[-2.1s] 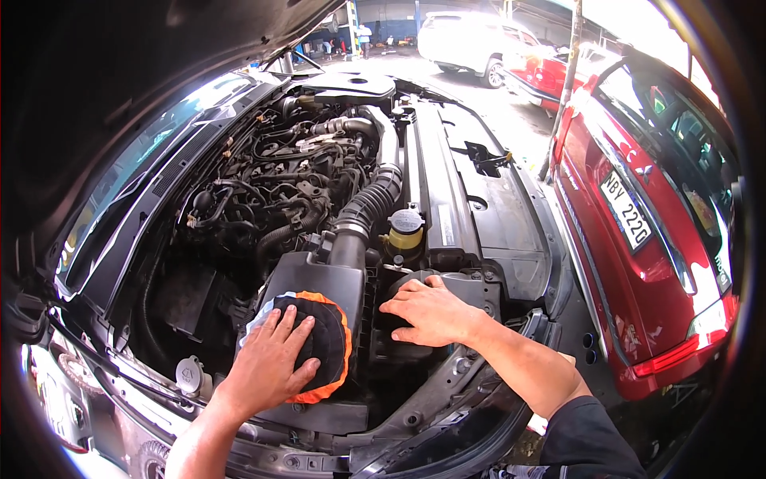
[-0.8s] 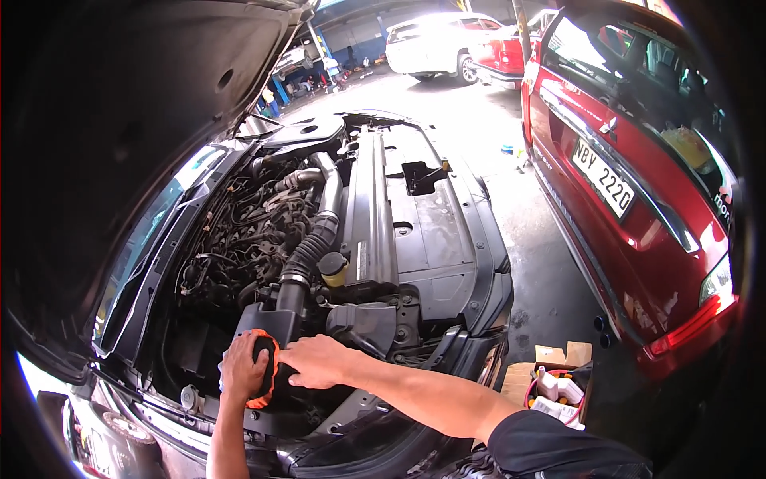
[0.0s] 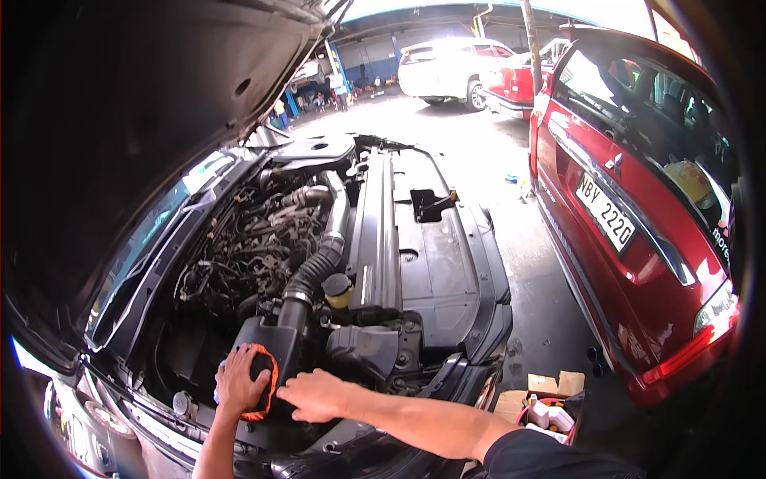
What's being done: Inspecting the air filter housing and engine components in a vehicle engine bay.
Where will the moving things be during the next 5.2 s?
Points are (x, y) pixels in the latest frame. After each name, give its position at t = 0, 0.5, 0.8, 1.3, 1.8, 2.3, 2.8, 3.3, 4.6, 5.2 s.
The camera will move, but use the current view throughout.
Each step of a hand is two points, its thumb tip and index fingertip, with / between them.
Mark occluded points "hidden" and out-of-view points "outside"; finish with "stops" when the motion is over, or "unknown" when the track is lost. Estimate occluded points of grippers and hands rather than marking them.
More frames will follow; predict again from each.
round black cloth with orange edge: (254, 381) (249, 380) (236, 376) (227, 375) (249, 378) stops
left hand: (268, 375)/(252, 348) (257, 366)/(245, 345) (242, 357)/(238, 341) (232, 355)/(229, 340) (257, 364)/(246, 344) stops
right hand: (298, 415)/(288, 395) (280, 428)/(267, 409) (406, 371)/(407, 336) (539, 441)/(540, 429) (473, 282)/(474, 261) (350, 325)/(346, 313) (345, 317)/(341, 303) stops

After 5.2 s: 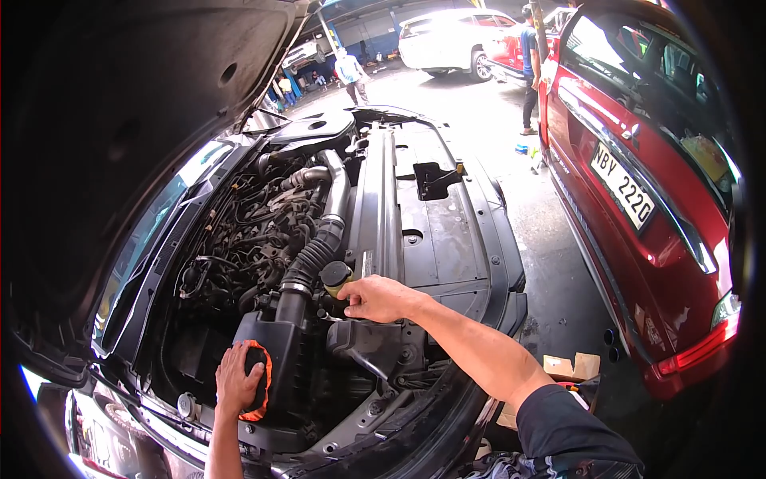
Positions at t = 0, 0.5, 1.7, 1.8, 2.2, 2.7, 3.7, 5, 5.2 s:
round black cloth with orange edge: (253, 378) (251, 379) (247, 377) (246, 377) (246, 377) (245, 378) hidden (235, 355) (240, 354)

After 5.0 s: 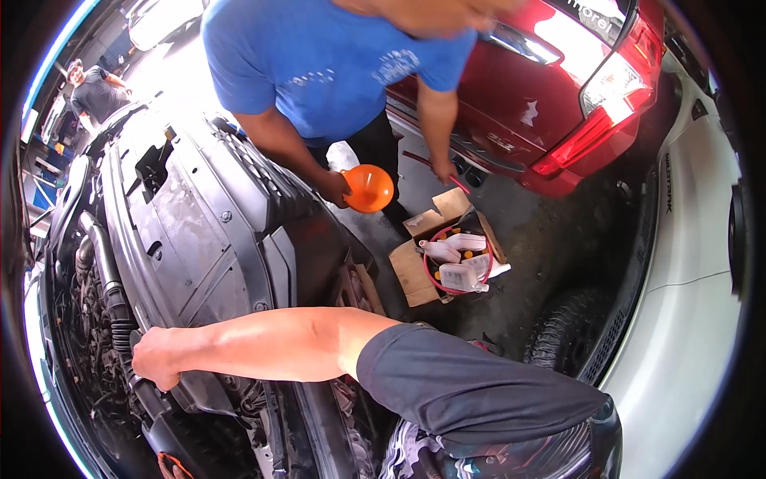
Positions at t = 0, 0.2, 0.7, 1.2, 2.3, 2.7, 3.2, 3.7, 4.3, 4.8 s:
round black cloth with orange edge: (175, 466) (174, 462) (196, 477) (197, 473) (197, 473) (198, 475) hidden hidden (191, 464) (195, 466)
right hand: (170, 376)/(165, 374) (170, 375)/(164, 370) (174, 386)/(157, 370) (179, 386)/(160, 369) (186, 387)/(167, 370) (184, 389)/(167, 373) (132, 390)/(104, 364) unknown

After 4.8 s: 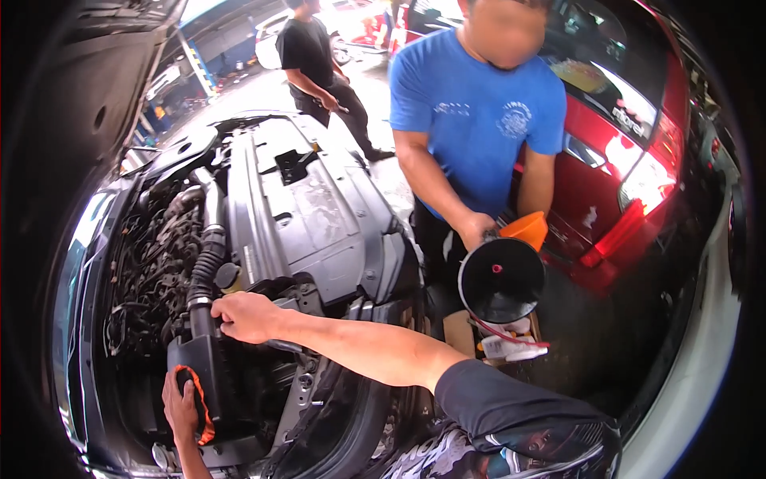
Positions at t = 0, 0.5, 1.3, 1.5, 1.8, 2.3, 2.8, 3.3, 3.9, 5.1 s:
round black cloth with orange edge: (193, 404) (178, 398) stops
left hand: (186, 385)/(173, 371) (170, 383)/(163, 370) (169, 384)/(165, 371) (169, 384)/(165, 371) (170, 385)/(164, 371) (168, 387)/(162, 374) (169, 386)/(162, 372) (170, 386)/(163, 371) stops
right hand: (224, 326)/(217, 313) (227, 317)/(222, 308) (228, 321)/(221, 312) (229, 322)/(222, 313) (228, 325)/(221, 314) (227, 327)/(218, 319) (230, 329)/(221, 319) (232, 328)/(223, 320) (232, 331)/(224, 321) (239, 331)/(233, 325)

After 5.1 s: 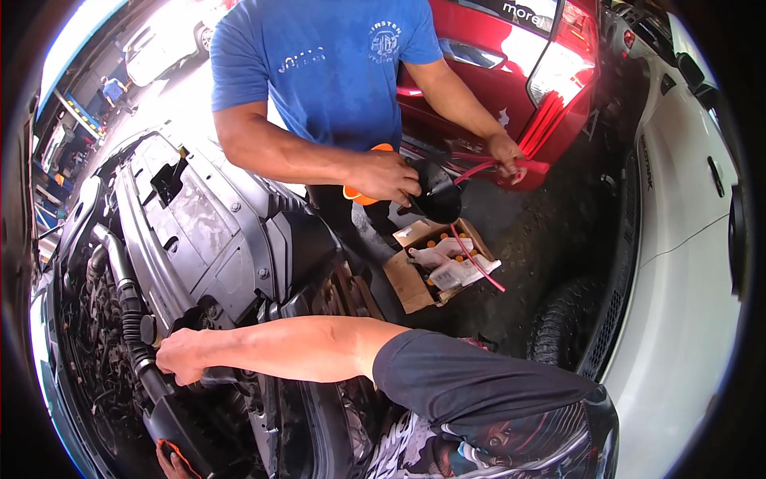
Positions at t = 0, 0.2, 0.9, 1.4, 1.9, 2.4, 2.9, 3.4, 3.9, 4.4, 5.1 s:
round black cloth with orange edge: (178, 459) (178, 458) (179, 459) (179, 460) (180, 461) (180, 463) (185, 464) (191, 469) (190, 466) (171, 456) (191, 472)
right hand: (187, 376)/(181, 372) (187, 377)/(180, 373) (189, 379)/(182, 373) (190, 382)/(183, 374) (191, 384)/(183, 376) (190, 385)/(182, 377) (193, 384)/(184, 376) (194, 387)/(180, 375) (194, 387)/(180, 376) (187, 384)/(179, 380) (194, 396)/(188, 390)

